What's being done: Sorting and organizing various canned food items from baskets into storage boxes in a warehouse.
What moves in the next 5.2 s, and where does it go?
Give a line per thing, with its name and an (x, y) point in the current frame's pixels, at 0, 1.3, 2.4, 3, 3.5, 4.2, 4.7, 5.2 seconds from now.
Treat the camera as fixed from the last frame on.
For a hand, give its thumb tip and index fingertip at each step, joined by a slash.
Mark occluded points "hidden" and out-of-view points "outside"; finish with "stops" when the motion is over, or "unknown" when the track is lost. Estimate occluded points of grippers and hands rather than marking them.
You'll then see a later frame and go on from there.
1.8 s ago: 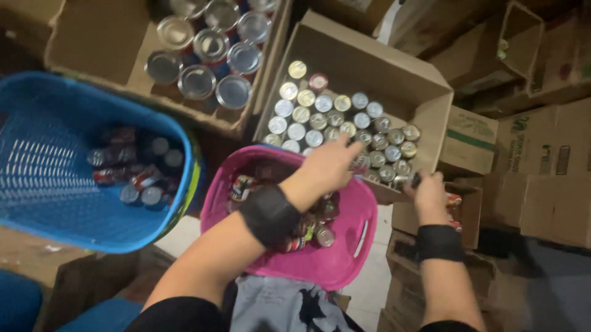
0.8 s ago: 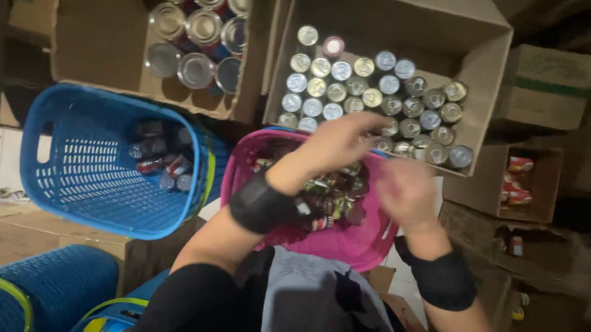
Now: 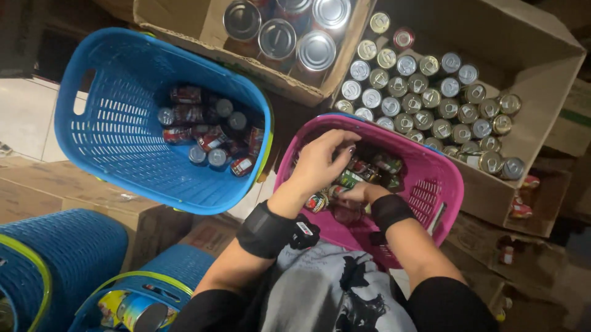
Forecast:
dark green and yellow can: hidden hidden (427, 148) (437, 150) (437, 118) (448, 117) (470, 121) (432, 133)
dark green and yellow can: hidden hidden (411, 152) (427, 152) (421, 133) (437, 128) (461, 135) (404, 115)
left hand: (349, 151)/(355, 136) (342, 193)/(337, 192) (416, 169)/(451, 132) (440, 164)/(463, 136) (441, 116)/(454, 95) (453, 125)/(473, 102) (478, 119)/(503, 89) (414, 101)/(406, 95)
right hand: (339, 197)/(347, 204) (342, 215)/(343, 213) (421, 157)/(458, 134) (459, 165)/(507, 138) (425, 182)/(466, 169) (416, 192)/(455, 177) (490, 136)/(517, 124) (428, 151)/(433, 133)

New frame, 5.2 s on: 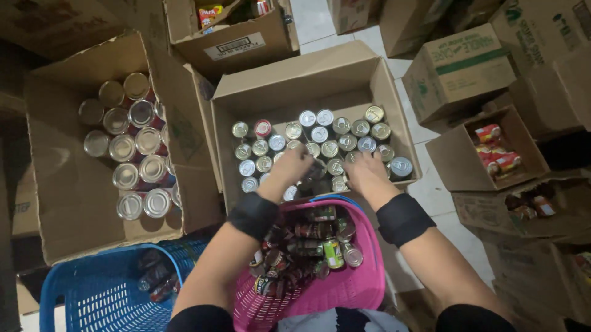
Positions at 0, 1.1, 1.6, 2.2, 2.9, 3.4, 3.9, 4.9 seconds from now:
dark green and yellow can: (355, 161) (401, 160) stops
dark green and yellow can: (312, 170) (377, 162) stops
gold-topped dark can: hidden hidden hidden hidden hidden hidden (264, 163) (242, 151)
left hand: (311, 157)/(306, 153) (207, 220)/(181, 206) (224, 205)/(186, 204) (226, 209)/(182, 206) (224, 209)/(179, 206) (220, 208)/(175, 210) (218, 209)/(178, 209) (217, 205)/(176, 204)
right hand: (352, 183)/(346, 167) (297, 223)/(295, 210) (269, 221)/(272, 208) (260, 234)/(264, 230) (261, 246)/(261, 240) (260, 242)/(252, 221) (266, 171)/(253, 154) (241, 158)/(225, 144)

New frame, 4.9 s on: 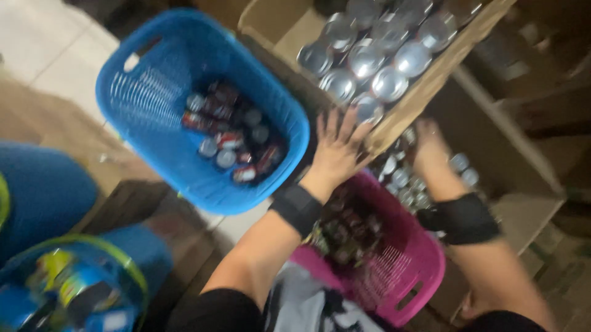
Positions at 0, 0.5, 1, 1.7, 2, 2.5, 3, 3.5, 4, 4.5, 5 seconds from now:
gold-topped dark can: (409, 138) (385, 159) stops
left hand: (372, 156)/(370, 125) (376, 160)/(376, 127) (375, 161)/(377, 131) (373, 160)/(376, 132) (374, 162)/(376, 134) (373, 161)/(375, 130) (373, 157)/(376, 127) (370, 163)/(373, 129) (365, 159)/(368, 123) (387, 211)/(396, 199) (381, 210)/(389, 199)
right hand: (408, 143)/(414, 121) (317, 227)/(313, 218) (313, 241)/(311, 211) (326, 231)/(337, 215) (323, 234)/(335, 210) (354, 215)/(346, 198) (325, 239)/(320, 221) (323, 258)/(302, 245) (309, 254)/(303, 243) (316, 248)/(302, 227) (304, 238)/(297, 233)

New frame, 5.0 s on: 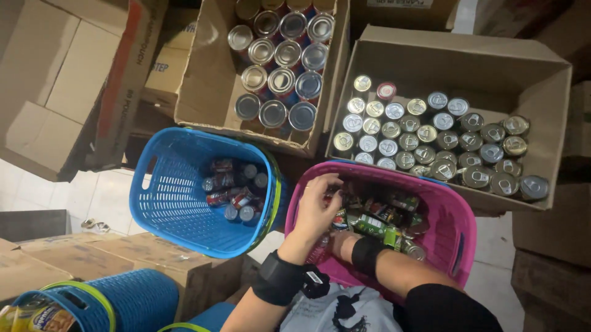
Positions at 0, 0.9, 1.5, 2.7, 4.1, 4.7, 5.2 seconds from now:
dark green and yellow can: (332, 192) (376, 163) (358, 162) (364, 157) (358, 154) stops
dark green and yellow can: hidden (424, 184) (407, 166) (395, 148) (378, 161) stops
left hand: (338, 195)/(338, 183) (365, 180)/(367, 153) (353, 180)/(349, 151) (362, 173)/(362, 145) (335, 196)/(342, 167) (339, 186)/(345, 175) (342, 191)/(345, 177)
right hand: (338, 251)/(332, 249) (419, 154)/(403, 157) (413, 137)/(408, 141) (381, 162)/(401, 144) (366, 220)/(367, 219) (364, 257)/(350, 240) (368, 228)/(358, 203)

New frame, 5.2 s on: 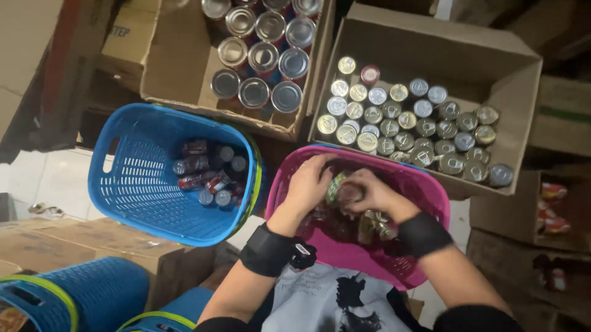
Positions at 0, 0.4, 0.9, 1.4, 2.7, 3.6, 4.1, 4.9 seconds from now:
bright green can: (336, 188) (361, 176) (346, 168) (321, 176) (318, 173) (199, 177) (231, 198) (228, 198)
dark green and yellow can: (351, 196) (381, 197) (406, 171) (387, 153) (396, 142) (382, 138) stops
left hand: (330, 171)/(333, 156) (346, 170)/(353, 165) (338, 181)/(331, 151) (326, 186)/(319, 163) (324, 185)/(316, 159) (190, 176)/(178, 161) (218, 203)/(223, 186) (242, 191)/(242, 183)
right hand: (353, 208)/(344, 184) (386, 211)/(379, 180) (425, 171)/(413, 149) (393, 166)/(406, 144) (385, 153)/(407, 127) (364, 184)/(363, 174) (378, 196)/(377, 179) (322, 196)/(327, 187)

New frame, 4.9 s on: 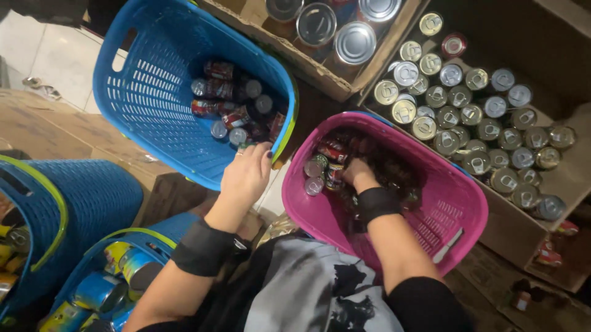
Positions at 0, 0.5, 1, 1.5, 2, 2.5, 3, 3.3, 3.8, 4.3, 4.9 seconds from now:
dark green and yellow can: (335, 176) (332, 190) (324, 157) (309, 162) (369, 166) (396, 167) (430, 128) (474, 118) (450, 105) hidden hidden
dark green and yellow can: hidden hidden hidden hidden (424, 166) (451, 160) (458, 139) (462, 144) (498, 163) stops
left hand: (269, 155)/(269, 145) (289, 166)/(288, 141) (317, 178)/(316, 145) (308, 175)/(304, 144) (366, 175)/(377, 145) (396, 180)/(411, 150) (429, 144)/(438, 114) (464, 121)/(490, 101) (448, 121)/(465, 101) (361, 111)/(375, 83) (358, 131)/(366, 80)
right hand: (337, 172)/(343, 164) (341, 187)/(339, 176) (372, 159)/(376, 158) (371, 164)/(379, 161) (427, 192)/(442, 162) (448, 182)/(472, 154) (456, 141)/(465, 117) (460, 153)/(464, 118) (460, 184)/(465, 164) (358, 174)/(354, 162) (332, 183)/(331, 160)

